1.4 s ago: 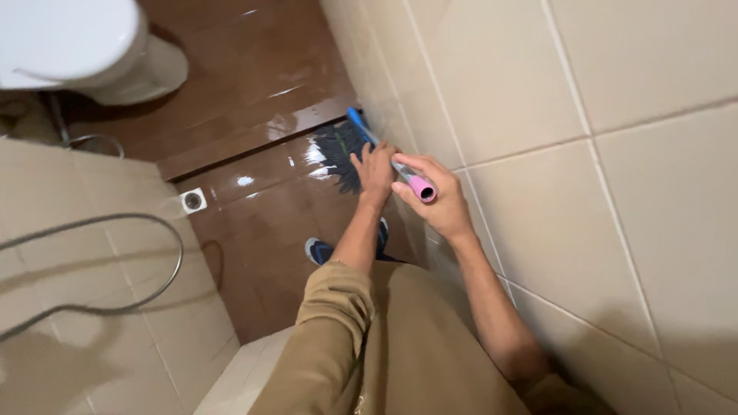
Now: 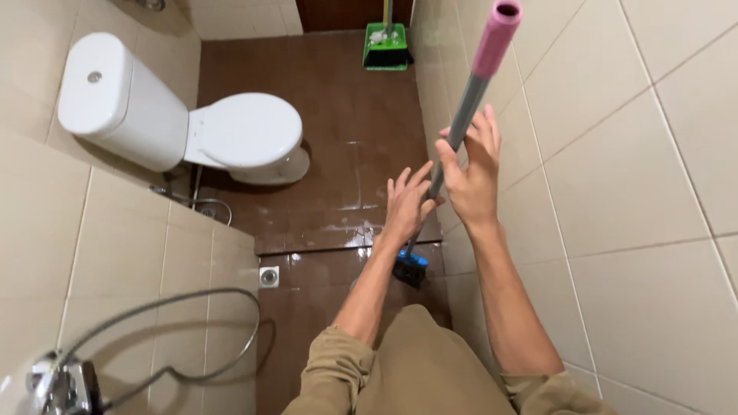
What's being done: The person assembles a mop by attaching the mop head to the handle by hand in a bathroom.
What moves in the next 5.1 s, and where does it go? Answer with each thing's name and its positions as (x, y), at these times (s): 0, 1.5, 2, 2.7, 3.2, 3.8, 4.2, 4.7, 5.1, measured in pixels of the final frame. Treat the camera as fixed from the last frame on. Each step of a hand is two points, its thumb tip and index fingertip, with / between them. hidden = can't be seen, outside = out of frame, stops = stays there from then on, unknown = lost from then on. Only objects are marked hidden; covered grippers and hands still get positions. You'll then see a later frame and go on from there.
mop with grey pink-tipped handle and dark string head: (439, 176) (366, 134) (370, 157) (375, 176) (362, 133) (336, 91) (328, 86) (334, 110) (336, 149)
left hand: (440, 204)/(438, 195) (370, 143)/(375, 138) (380, 166)/(376, 154) (397, 199)/(394, 191) (384, 159)/(380, 152) (357, 115)/(355, 112) (352, 109)/(348, 111) (359, 139)/(356, 138) (365, 173)/(361, 171)
right hand: (441, 146)/(447, 135) (359, 130)/(363, 120) (366, 159)/(371, 146) (383, 203)/(385, 187) (367, 160)/(372, 146) (335, 108)/(341, 98) (323, 105)/(332, 101) (328, 130)/(338, 125) (336, 174)/(347, 166)

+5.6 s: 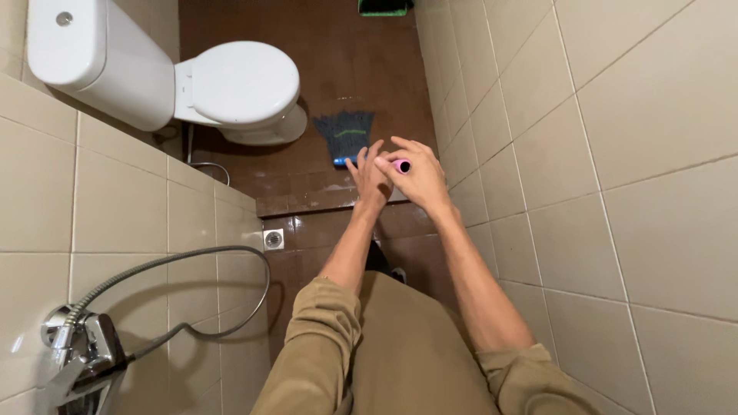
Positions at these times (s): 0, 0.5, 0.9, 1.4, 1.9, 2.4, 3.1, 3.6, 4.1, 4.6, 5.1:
mop with grey pink-tipped handle and dark string head: (357, 161) (347, 117) (346, 82) (338, 60) (327, 51) (333, 54) (377, 97) (424, 143) (445, 161) (437, 157) (439, 147)
left hand: (392, 163)/(392, 157) (387, 122)/(391, 120) (374, 102)/(376, 88) (365, 92)/(370, 83) (351, 90)/(347, 81) (356, 93)/(355, 83) (402, 129)/(402, 125) (451, 171)/(452, 163) (467, 184)/(472, 173) (452, 191)/(457, 182) (456, 178)/(462, 169)
right hand: (379, 165)/(386, 159) (366, 114)/(371, 104) (350, 97)/(355, 77) (347, 82)/(349, 67) (328, 82)/(333, 72) (340, 87)/(347, 71) (393, 134)/(398, 116) (447, 171)/(453, 159) (462, 187)/(473, 176) (450, 198)/(464, 183) (455, 183)/(469, 165)

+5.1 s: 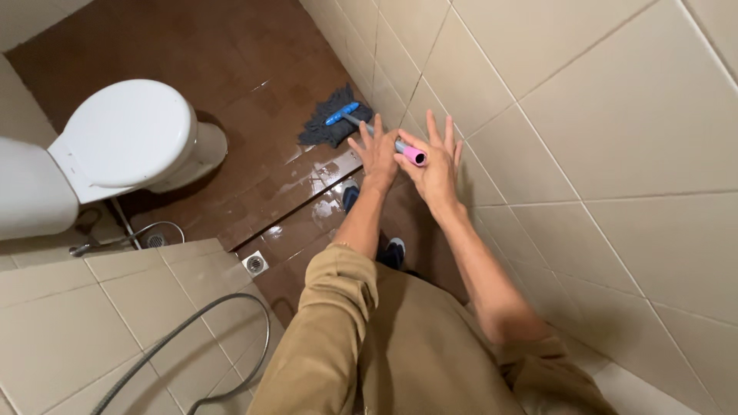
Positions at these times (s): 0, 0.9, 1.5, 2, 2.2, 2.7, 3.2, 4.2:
mop with grey pink-tipped handle and dark string head: (362, 126) (322, 60) (298, 33) (308, 33) (312, 31) (337, 81) (365, 120) (384, 123)
left hand: (398, 145)/(400, 133) (358, 94)/(360, 84) (335, 69)/(336, 54) (347, 71)/(345, 66) (358, 70)/(352, 67) (382, 105)/(378, 95) (414, 126)/(403, 114) (423, 113)/(421, 107)
right hand: (395, 160)/(400, 133) (347, 101)/(350, 82) (315, 57)/(319, 42) (324, 75)/(335, 57) (331, 77)/(341, 58) (372, 104)/(379, 90) (411, 124)/(416, 116) (434, 116)/(433, 93)

